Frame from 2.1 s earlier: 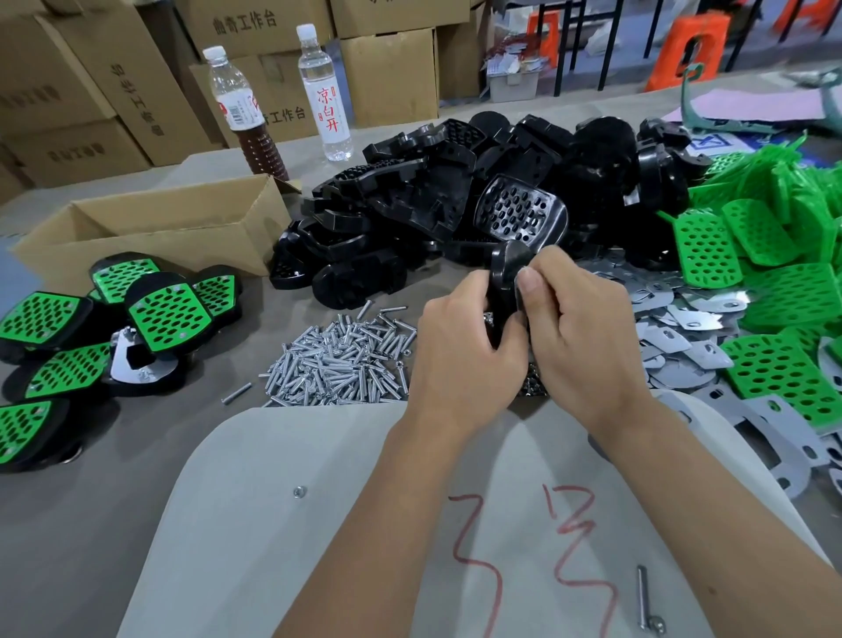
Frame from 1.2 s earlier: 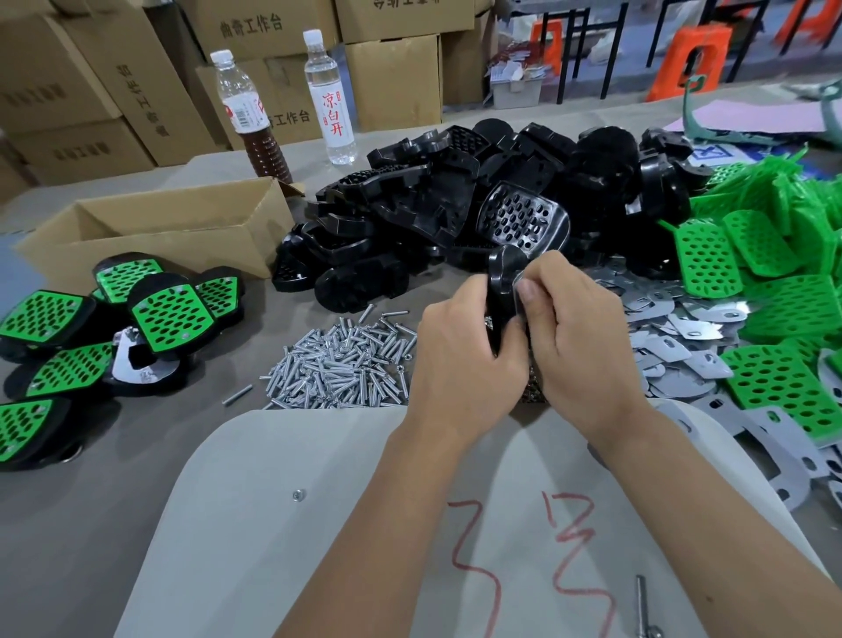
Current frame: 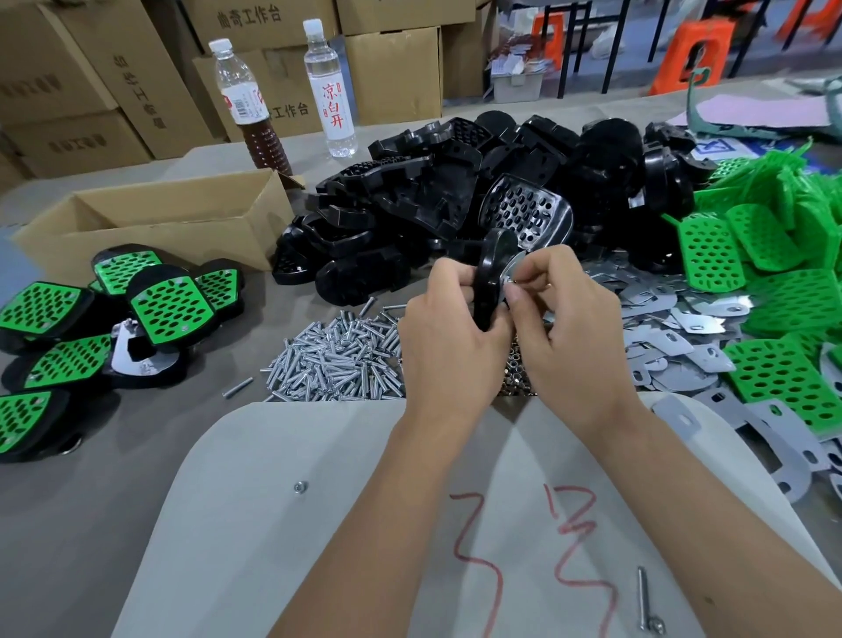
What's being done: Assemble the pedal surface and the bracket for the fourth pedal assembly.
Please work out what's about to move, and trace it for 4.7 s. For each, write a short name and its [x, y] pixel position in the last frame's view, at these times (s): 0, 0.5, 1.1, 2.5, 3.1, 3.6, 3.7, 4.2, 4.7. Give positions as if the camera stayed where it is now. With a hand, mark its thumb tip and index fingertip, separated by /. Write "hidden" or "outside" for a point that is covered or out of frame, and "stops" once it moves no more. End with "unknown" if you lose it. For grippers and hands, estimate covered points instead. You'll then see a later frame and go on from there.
assembled black and green pedal with metal bracket: [492, 276] [504, 271] [465, 279] [496, 313] [485, 317] [490, 320] [493, 324] [490, 325] [489, 307]
small steel nut: hidden hidden hidden hidden [532, 280] [514, 295] [515, 296] [506, 302] hidden
left hand: [509, 288]/[485, 284] [518, 293]/[494, 279] [470, 292]/[455, 283] [505, 298]/[480, 295] [489, 292]/[464, 292] [497, 294]/[475, 295] [496, 296]/[477, 299] [490, 296]/[473, 296] [485, 284]/[495, 281]
right hand: [515, 285]/[516, 286] [533, 275]/[526, 284] [517, 320]/[521, 315] [538, 280]/[537, 265] [528, 289]/[526, 274] [515, 303]/[516, 289] [514, 307]/[517, 291] [515, 306]/[510, 298] [541, 273]/[544, 270]

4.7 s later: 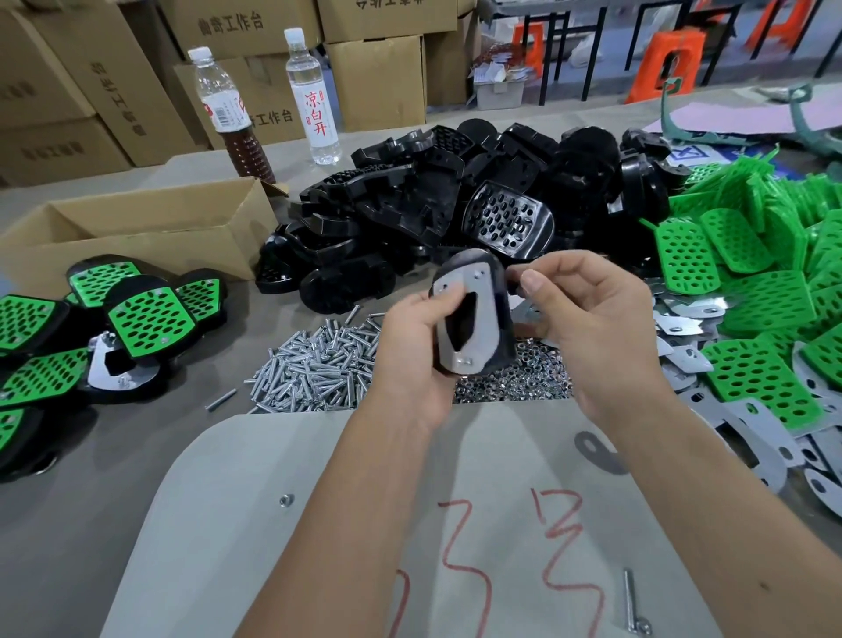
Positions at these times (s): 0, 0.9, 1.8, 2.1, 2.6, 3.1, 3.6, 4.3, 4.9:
assembled black and green pedal with metal bracket: [472, 313] [451, 320] [475, 344] [473, 339] [471, 327] [442, 314] [419, 309] [434, 321] [470, 336]
left hand: [468, 289]/[478, 287] [489, 311]/[510, 306] [511, 339]/[525, 348] [504, 332]/[520, 337] [484, 307]/[511, 312] [462, 299]/[491, 297] [417, 275]/[437, 264] [424, 284]/[436, 286] [478, 303]/[457, 306]
right hand: [523, 278]/[525, 275] [564, 307]/[551, 291] [511, 326]/[500, 289] [506, 324]/[501, 281] [532, 311]/[514, 312] [498, 334]/[508, 312] [526, 315]/[510, 311] [497, 332]/[501, 335] [492, 314]/[494, 308]

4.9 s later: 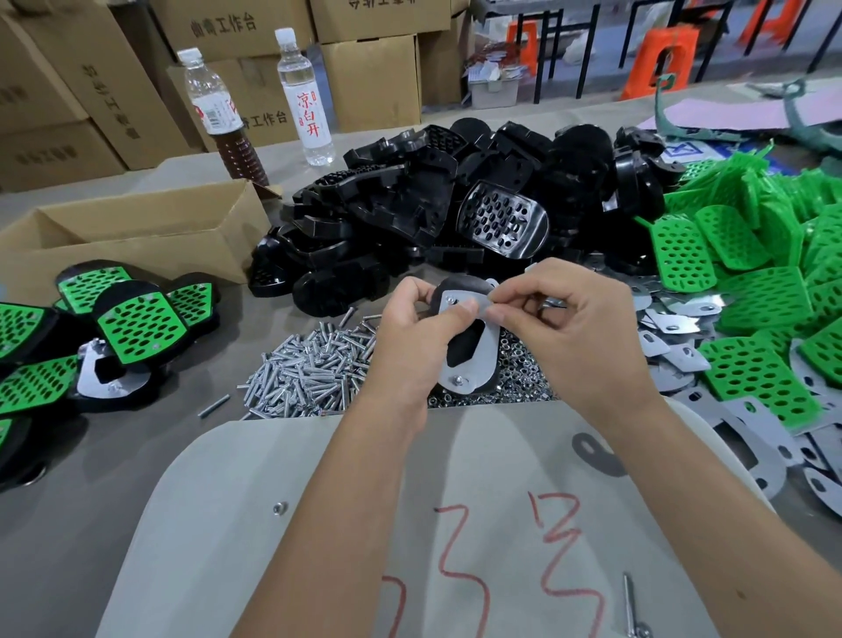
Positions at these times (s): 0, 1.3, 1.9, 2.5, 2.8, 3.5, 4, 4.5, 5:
assembled black and green pedal with metal bracket: [466, 337] [455, 326] [470, 327] [476, 330] [477, 327] [466, 331] [444, 351] [472, 337] [498, 327]
left hand: [474, 303]/[452, 306] [454, 293]/[439, 299] [475, 288]/[455, 295] [482, 297]/[465, 300] [486, 296]/[465, 293] [476, 294]/[455, 299] [456, 318]/[440, 315] [487, 306]/[462, 309] [498, 312]/[473, 308]
right hand: [488, 315]/[489, 308] [559, 256]/[550, 330] [496, 303]/[483, 286] [498, 298]/[503, 305] [494, 290]/[511, 306] [500, 302]/[499, 311] [467, 312]/[489, 327] [511, 304]/[524, 318] [539, 259]/[551, 318]

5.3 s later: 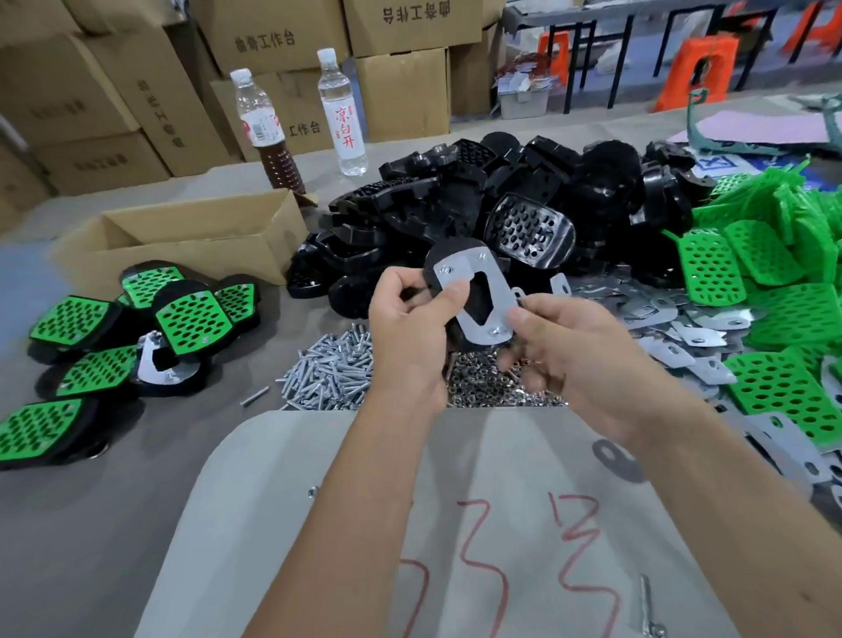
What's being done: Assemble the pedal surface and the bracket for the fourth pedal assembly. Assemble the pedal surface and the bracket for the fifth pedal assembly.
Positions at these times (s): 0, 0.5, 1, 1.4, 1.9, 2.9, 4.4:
assembled black and green pedal with metal bracket: [472, 295] [308, 323] [60, 373] stops
black plastic pedal base: [530, 232] [530, 232] [530, 232] [530, 232] [518, 232] [606, 286] [461, 326]
green perforated pedal plate: [710, 267] [710, 267] [710, 267] [710, 267] [710, 267] [724, 251] [514, 295]
left hand: [462, 291]/[442, 290] [261, 315]/[254, 335] [111, 378]/[96, 385] [324, 307]/[308, 284] [487, 290]/[490, 284] [635, 296]/[586, 286] [446, 306]/[459, 282]
right hand: [506, 314]/[486, 328] [315, 331]/[312, 355] [129, 341]/[136, 328] [438, 291]/[461, 254] [524, 230]/[553, 228] [721, 247]/[739, 237] [508, 316]/[509, 291]

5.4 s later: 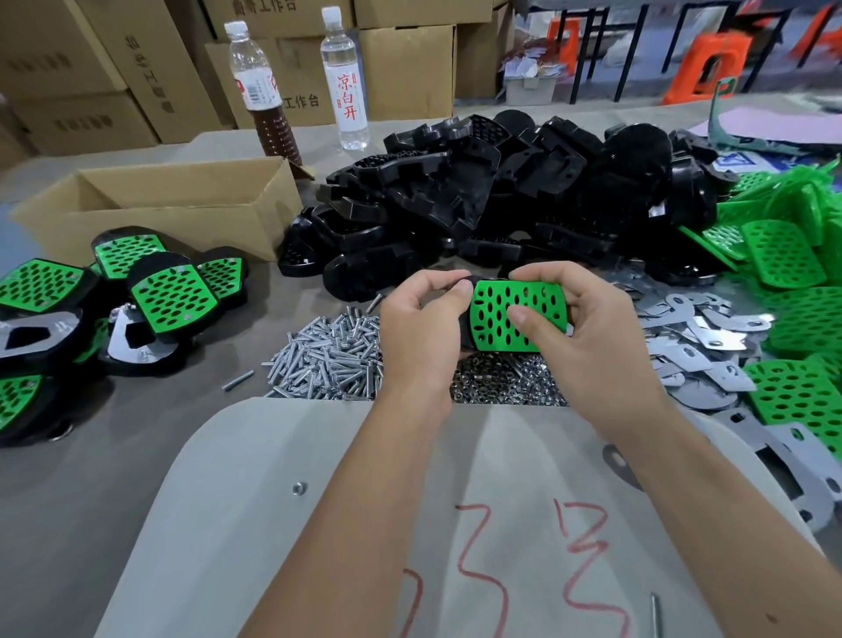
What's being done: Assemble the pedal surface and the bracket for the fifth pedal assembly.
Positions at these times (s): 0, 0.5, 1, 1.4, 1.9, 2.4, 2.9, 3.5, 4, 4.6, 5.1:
black plastic pedal base: [507, 316] [508, 314] [509, 314] [500, 314] [500, 315] [515, 303] [523, 308] [507, 307] [512, 320] [516, 317] [518, 305]
green perforated pedal plate: [518, 316] [520, 313] [522, 312] [521, 314] [517, 315] [529, 304] [536, 304] [521, 305] [527, 317] [526, 312] [531, 303]
left hand: [465, 288]/[477, 280] [458, 288]/[470, 288] [460, 283]/[474, 296] [496, 303]/[477, 281] [496, 323]/[474, 286] [507, 310]/[490, 271] [513, 302]/[502, 303] [503, 307]/[492, 298] [497, 316]/[494, 310] [499, 321]/[499, 308] [512, 306]/[507, 291]
right hand: [511, 309]/[512, 281] [516, 304]/[521, 274] [522, 303]/[528, 272] [517, 302]/[537, 274] [514, 302]/[539, 276] [523, 297]/[526, 288] [534, 302]/[528, 282] [520, 301]/[562, 288] [520, 308]/[548, 293] [524, 311]/[530, 282] [537, 292]/[516, 276]

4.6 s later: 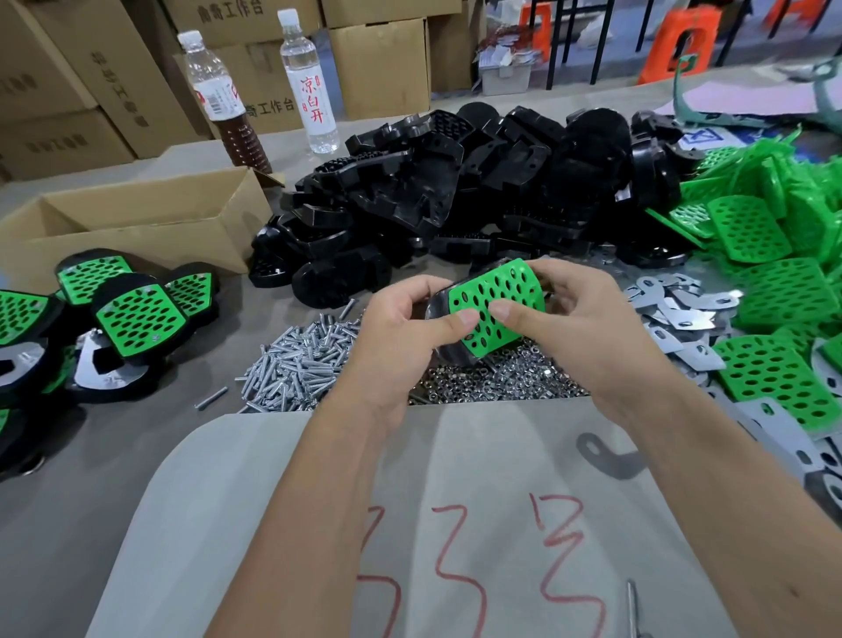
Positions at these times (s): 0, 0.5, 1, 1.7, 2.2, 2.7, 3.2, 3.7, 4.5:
black plastic pedal base: [483, 313] [483, 302] [471, 318] [475, 311] [453, 293] [455, 330] [463, 322] [487, 293] [409, 328]
green perforated pedal plate: [496, 306] [499, 298] [484, 317] [488, 310] [465, 287] [464, 326] [462, 307] [487, 277] [401, 319]
left hand: [470, 318]/[469, 305] [479, 303]/[475, 288] [454, 276]/[459, 305] [461, 273]/[468, 293] [442, 267]/[449, 280] [458, 274]/[466, 286] [451, 273]/[450, 277] [471, 311]/[476, 305] [327, 268]/[363, 334]
right hand: [493, 307]/[498, 276] [502, 286]/[483, 271] [483, 308]/[481, 293] [510, 251]/[517, 318] [508, 272]/[500, 315] [490, 295]/[504, 326] [486, 297]/[471, 299] [508, 292]/[494, 297] [435, 328]/[431, 337]

